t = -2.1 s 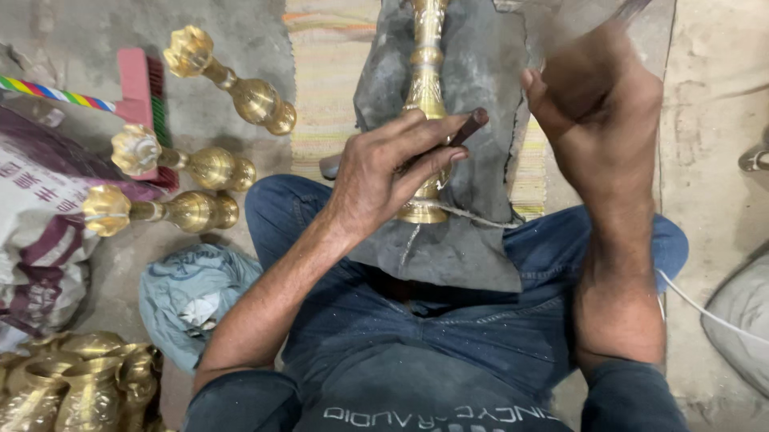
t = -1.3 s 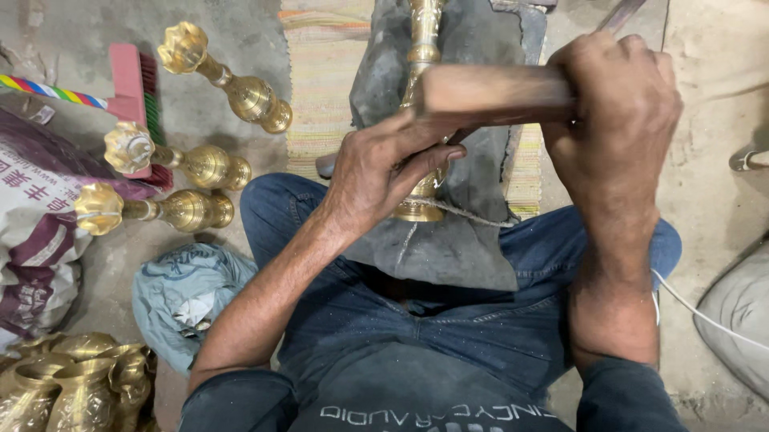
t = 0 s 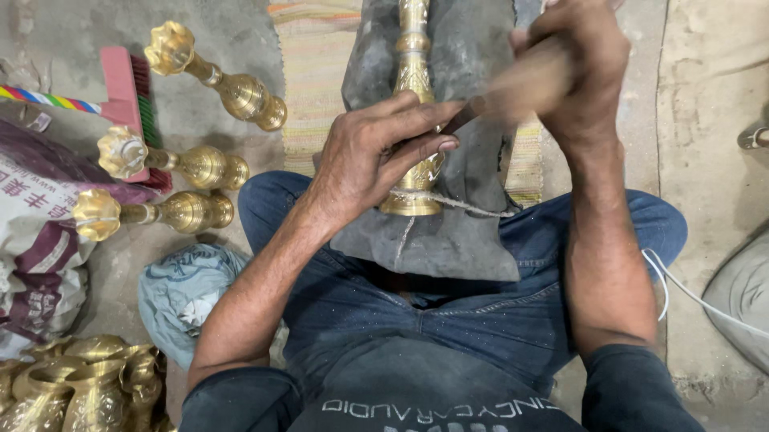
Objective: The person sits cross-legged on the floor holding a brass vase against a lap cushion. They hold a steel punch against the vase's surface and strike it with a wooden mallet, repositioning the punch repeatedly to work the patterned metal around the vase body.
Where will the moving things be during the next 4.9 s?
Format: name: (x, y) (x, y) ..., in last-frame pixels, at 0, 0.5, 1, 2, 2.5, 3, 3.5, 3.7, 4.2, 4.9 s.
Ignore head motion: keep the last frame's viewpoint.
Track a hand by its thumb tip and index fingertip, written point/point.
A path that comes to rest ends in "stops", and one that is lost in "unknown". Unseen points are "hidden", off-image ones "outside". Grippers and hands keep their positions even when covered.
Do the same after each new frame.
dark steel punch: (452, 125) (455, 126) (443, 127) (456, 123) (439, 125) (330, 40) (391, 100) (416, 126) (414, 124) (421, 122)
wooden block mallet: (541, 72) (611, 27) (523, 76) (629, 28) (520, 77) (430, 78) (477, 38) (485, 17) (482, 55) (499, 41)
engraved brass vase: (412, 89) (412, 89) (412, 89) (412, 89) (412, 89) (409, 104) (413, 96) stops
left hand: (449, 152)/(458, 110) (447, 152)/(457, 114) (451, 149)/(465, 105) (445, 149)/(459, 111) (446, 150)/(451, 119) (344, 45)/(338, 16) (412, 112)/(401, 94) (431, 145)/(418, 112) (428, 141)/(410, 110) (431, 139)/(415, 108)
right hand: (509, 41)/(532, 42) (517, 35)/(542, 37) (525, 46)/(542, 44) (535, 24)/(558, 24) (517, 47)/(540, 47) (427, 157)/(461, 84) (459, 93)/(489, 51) (523, 62)/(546, 19) (557, 62)/(582, 19) (513, 67)/(536, 23)

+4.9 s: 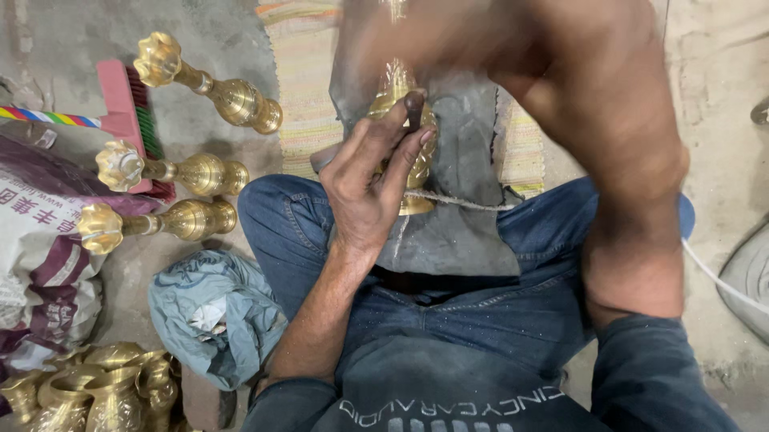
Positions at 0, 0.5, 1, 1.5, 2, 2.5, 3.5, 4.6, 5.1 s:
dark steel punch: (413, 118) (419, 119) (423, 116) (424, 121) (428, 118) (427, 117) (429, 124) (405, 130) (417, 141)
wooden block mallet: (487, 30) (477, 62) (510, 30) (461, 69) (488, 45) (530, 40) (524, 44) (472, 37) (480, 74)
left hand: (425, 134)/(406, 104) (426, 136)/(406, 104) (433, 140)/(417, 103) (435, 140)/(418, 101) (434, 142)/(422, 110) (432, 142)/(425, 106) (433, 147)/(424, 107) (414, 152)/(408, 140) (419, 172)/(409, 140)
right hand: (503, 56)/(523, 8) (506, 54)/(514, 31) (502, 62)/(508, 13) (485, 63)/(491, 23) (505, 58)/(528, 39) (510, 68)/(552, 67) (491, 71)/(510, 35) (468, 90)/(492, 30) (525, 88)/(522, 57)

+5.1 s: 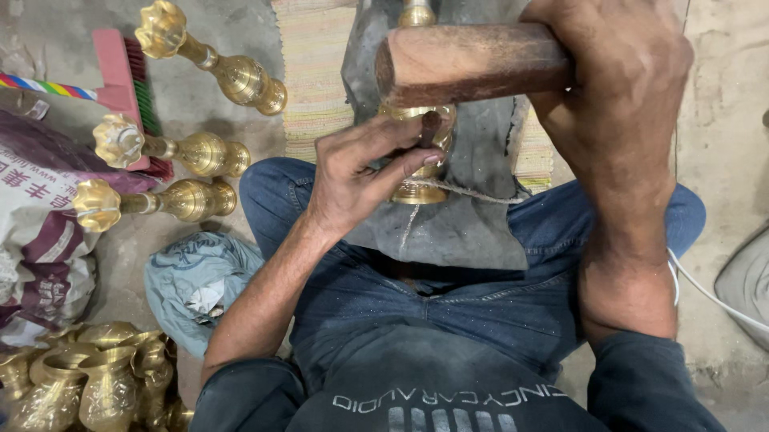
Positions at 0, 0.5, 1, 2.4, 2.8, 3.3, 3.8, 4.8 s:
wooden block mallet: (499, 62) (492, 89) (510, 65) (470, 106) (467, 111) (483, 94) (525, 75) (523, 52)
right hand: (544, 79)/(545, 47) (533, 72)/(535, 50) (549, 86)/(544, 56) (530, 97)/(527, 71) (530, 103)/(525, 79) (551, 94)/(543, 76) (533, 75)/(560, 52) (534, 70)/(531, 52)

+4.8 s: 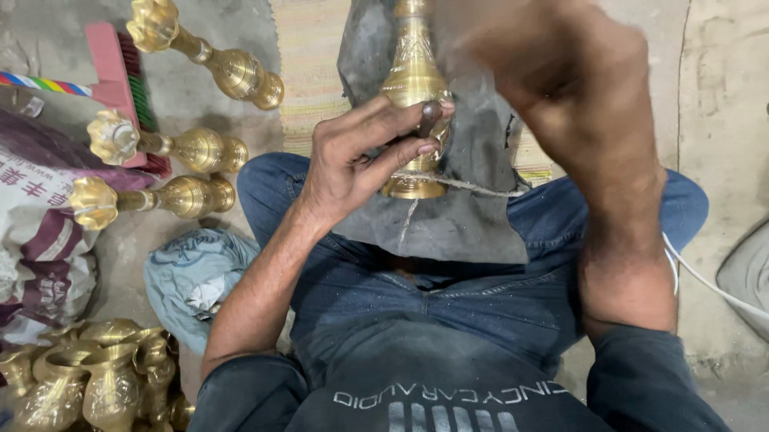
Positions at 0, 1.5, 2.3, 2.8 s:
wooden block mallet: (523, 42) (475, 87) (546, 27) (472, 88)

